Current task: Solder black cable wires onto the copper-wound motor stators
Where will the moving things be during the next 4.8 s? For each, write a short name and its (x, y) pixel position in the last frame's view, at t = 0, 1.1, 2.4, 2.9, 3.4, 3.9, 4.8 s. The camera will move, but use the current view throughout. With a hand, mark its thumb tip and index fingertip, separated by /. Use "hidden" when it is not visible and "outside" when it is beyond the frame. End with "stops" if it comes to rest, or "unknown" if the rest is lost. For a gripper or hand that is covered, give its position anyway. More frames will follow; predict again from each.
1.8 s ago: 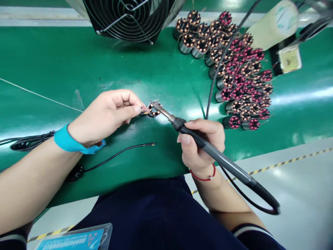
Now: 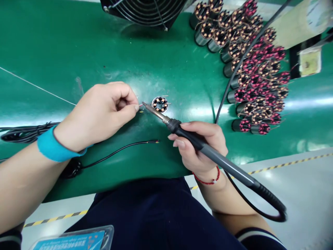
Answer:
soldering iron: (211, 153) (185, 127) (178, 107) (179, 106) (170, 112) (177, 111) (232, 160)
copper-wound motor stator: (160, 105) (157, 105) (163, 106) (164, 105) (157, 106) (158, 104) (153, 108)
bundled black cable: (29, 134) (22, 136) (12, 142) (13, 141) (14, 140) (16, 141) (36, 136)
thin silver solder wire: (39, 87) (30, 83) outside (9, 22) (3, 24) (4, 54) (52, 79)
left hand: (135, 107)/(136, 111) (135, 105)/(134, 109) (138, 104)/(137, 103) (141, 113)/(145, 113) (133, 97)/(138, 102) (139, 101)/(140, 102) (149, 104)/(149, 111)
right hand: (172, 139)/(181, 125) (162, 112)/(152, 93) (152, 111)/(157, 75) (154, 109)/(160, 74) (155, 111)/(150, 80) (164, 113)/(165, 82) (190, 139)/(198, 134)

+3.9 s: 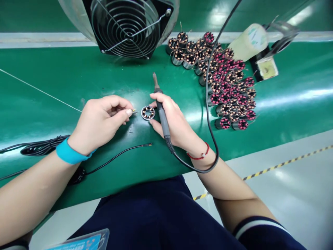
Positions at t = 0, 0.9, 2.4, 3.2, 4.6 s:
soldering iron: (163, 117) (201, 148) (189, 134) (160, 124) (166, 123)
bundled black cable: (43, 147) (57, 142) (59, 144) (52, 144) (54, 145)
thin silver solder wire: (42, 91) (69, 103) (74, 105) (67, 104) (61, 104)
left hand: (132, 112)/(133, 113) (140, 114)/(141, 119) (139, 114)/(141, 117) (139, 113)/(139, 117) (135, 110)/(138, 114)
right hand: (153, 120)/(150, 96) (172, 137)/(177, 132) (165, 121)/(159, 107) (152, 117)/(143, 101) (154, 117)/(147, 99)

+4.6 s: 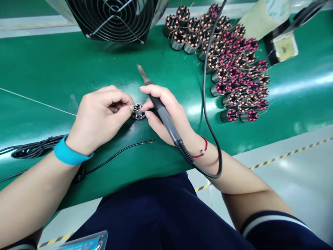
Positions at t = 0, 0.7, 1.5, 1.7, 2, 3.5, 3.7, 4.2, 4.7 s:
soldering iron: (165, 118) (210, 115) (205, 116) (202, 113) (180, 117) (150, 115) (155, 112) (158, 115) (163, 116)
copper-wound motor stator: (138, 111) (139, 112) (139, 112) (139, 112) (139, 112) (133, 112) (140, 113) (139, 119) (146, 117)
bundled black cable: (36, 149) (35, 148) (35, 149) (35, 149) (35, 149) (24, 151) (30, 151) (37, 150) (41, 148)
thin silver solder wire: (38, 102) (52, 91) (54, 95) (53, 94) (52, 93) outside outside outside outside
left hand: (129, 105)/(134, 110) (133, 104)/(136, 108) (132, 104)/(134, 108) (133, 104)/(135, 108) (133, 104)/(135, 108) (126, 107)/(124, 110) (137, 116)/(132, 119) (130, 116)/(139, 120) (131, 109)/(130, 115)
right hand: (152, 112)/(142, 91) (174, 103)/(168, 103) (171, 104)/(168, 105) (168, 101)/(164, 94) (155, 104)/(148, 83) (144, 110)/(131, 88) (144, 107)/(133, 86) (145, 111)/(136, 90) (150, 108)/(142, 90)

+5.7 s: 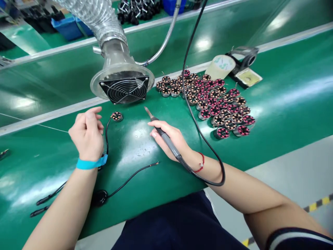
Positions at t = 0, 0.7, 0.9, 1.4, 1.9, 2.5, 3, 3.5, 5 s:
soldering iron: (166, 138) (167, 136) (176, 116) (162, 93) (195, 99) (170, 88) (185, 118) (164, 141) (159, 148)
copper-wound motor stator: hidden hidden hidden hidden hidden hidden (166, 121) (145, 141) (143, 143)
bundled black cable: (70, 181) (82, 176) stops
thin silver solder wire: (36, 124) (64, 136) (57, 124) (65, 122) (75, 122) (66, 117) (65, 121) (44, 126) (59, 136)
left hand: (94, 113)/(106, 112) (145, 142)/(144, 146) (143, 140)/(143, 143) (144, 141)/(149, 142) (146, 141)/(151, 143) (146, 142)/(151, 144) (144, 141)/(147, 143) (143, 139)/(141, 140) (148, 145)/(148, 139)
right hand: (154, 134)/(148, 125) (157, 132)/(150, 121) (168, 108)/(163, 96) (160, 85)/(157, 83) (190, 90)/(184, 90) (160, 88)/(163, 79) (174, 118)/(171, 107) (159, 137)/(146, 129) (152, 142)/(143, 138)

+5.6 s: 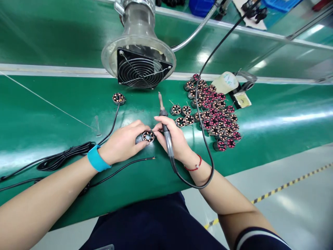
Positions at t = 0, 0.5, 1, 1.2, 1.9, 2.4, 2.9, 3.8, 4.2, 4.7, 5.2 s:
soldering iron: (167, 134) (163, 137) (159, 140) (157, 141) (179, 136) (179, 145) (176, 145) (175, 147) (194, 164) (197, 166) (197, 166)
copper-wound motor stator: (146, 138) (146, 137) (149, 137) (149, 137) (159, 133) stops
bundled black cable: (85, 189) (85, 189) (85, 189) (85, 189) (144, 145) (152, 145) (153, 143) (152, 143) (150, 139) (148, 134) (148, 134)
thin silver solder wire: (49, 103) (50, 104) (46, 114) (53, 122) (63, 113) (58, 122) (62, 122) (64, 114) (74, 115) (87, 123) (89, 126)
left hand: (149, 140)/(150, 134) (148, 141)/(150, 132) (141, 133)/(140, 137) (145, 134)/(144, 139) (146, 146)/(140, 149) (150, 147)/(144, 150) (152, 143)/(146, 146) (151, 140)/(146, 144) (147, 131)/(145, 134) stops
right hand: (156, 132)/(153, 119) (155, 132)/(149, 122) (148, 142)/(146, 124) (148, 142)/(143, 125) (166, 133)/(168, 114) (159, 143)/(167, 122) (157, 144)/(162, 125) (161, 141)/(164, 124) (174, 152)/(177, 145) (171, 154)/(177, 148) (171, 154)/(176, 147)

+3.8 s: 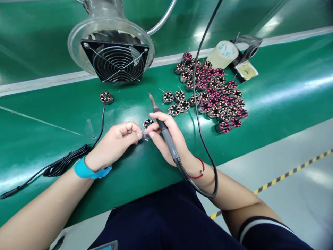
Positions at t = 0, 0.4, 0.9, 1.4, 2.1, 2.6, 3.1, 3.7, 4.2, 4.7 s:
soldering iron: (166, 136) (188, 151) (191, 153) (191, 152) (181, 147) (157, 129) (157, 128) (159, 127) (159, 127) (168, 124)
bundled black cable: (143, 137) (142, 132) (142, 128) (141, 128) (141, 127) (140, 127) (139, 125) (140, 126) (142, 128) (139, 126)
thin silver solder wire: (44, 122) (58, 122) (73, 127) (76, 129) (75, 130) (68, 128) (61, 127) (60, 125) (64, 118) (61, 123)
left hand: (143, 133)/(140, 138) (139, 126)/(138, 129) (140, 125)/(138, 128) (139, 125)/(137, 128) (138, 125)/(138, 128) (139, 124)/(138, 128) (135, 125)/(136, 124) (138, 126)/(136, 126) (140, 126)/(139, 129) (135, 126)/(137, 130)
right hand: (151, 133)/(151, 115) (167, 142)/(167, 134) (164, 144)/(168, 138) (164, 144)/(168, 137) (160, 142)/(161, 127) (149, 123)/(139, 112) (148, 127)/(141, 112) (148, 126)/(142, 108) (147, 125)/(142, 108) (155, 126)/(151, 104)

